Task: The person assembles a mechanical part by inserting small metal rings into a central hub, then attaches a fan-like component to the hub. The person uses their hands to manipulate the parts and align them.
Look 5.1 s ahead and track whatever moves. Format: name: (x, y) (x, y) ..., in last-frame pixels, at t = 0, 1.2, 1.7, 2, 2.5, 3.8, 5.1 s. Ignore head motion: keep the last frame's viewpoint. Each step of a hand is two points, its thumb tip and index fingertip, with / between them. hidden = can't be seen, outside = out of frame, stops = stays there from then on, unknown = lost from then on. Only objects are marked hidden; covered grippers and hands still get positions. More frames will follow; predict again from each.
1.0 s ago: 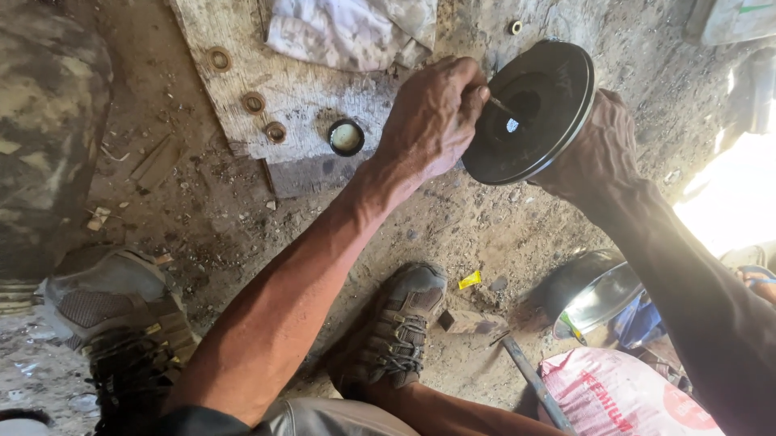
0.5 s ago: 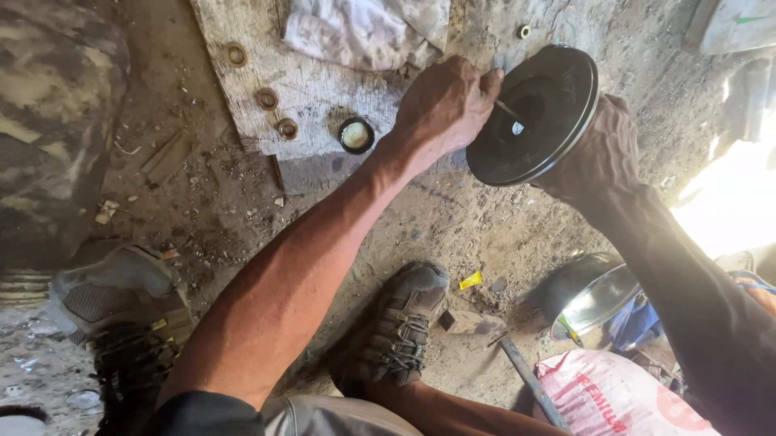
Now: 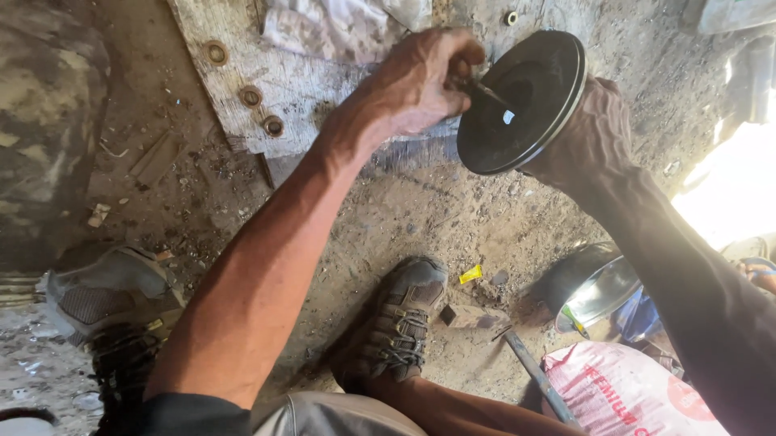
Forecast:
dark metal pulley hub: (523, 103) (521, 103) (519, 102) (525, 104) (525, 106) (532, 98) (671, 98)
thin metal rod: (487, 93) (494, 94) (493, 98) (497, 100) (497, 103) (513, 74) hidden
left hand: (461, 100)/(475, 70) (484, 99)/(481, 85) (485, 67)/(467, 100) (490, 72)/(472, 102) (490, 77)/(472, 105) (455, 132)/(457, 142) (712, 171)/(669, 69)
right hand: (483, 121)/(520, 80) (501, 122)/(541, 98) (518, 125)/(548, 114) (497, 135)/(534, 81) (502, 130)/(533, 73) (498, 114)/(537, 98) (594, 140)/(579, 122)

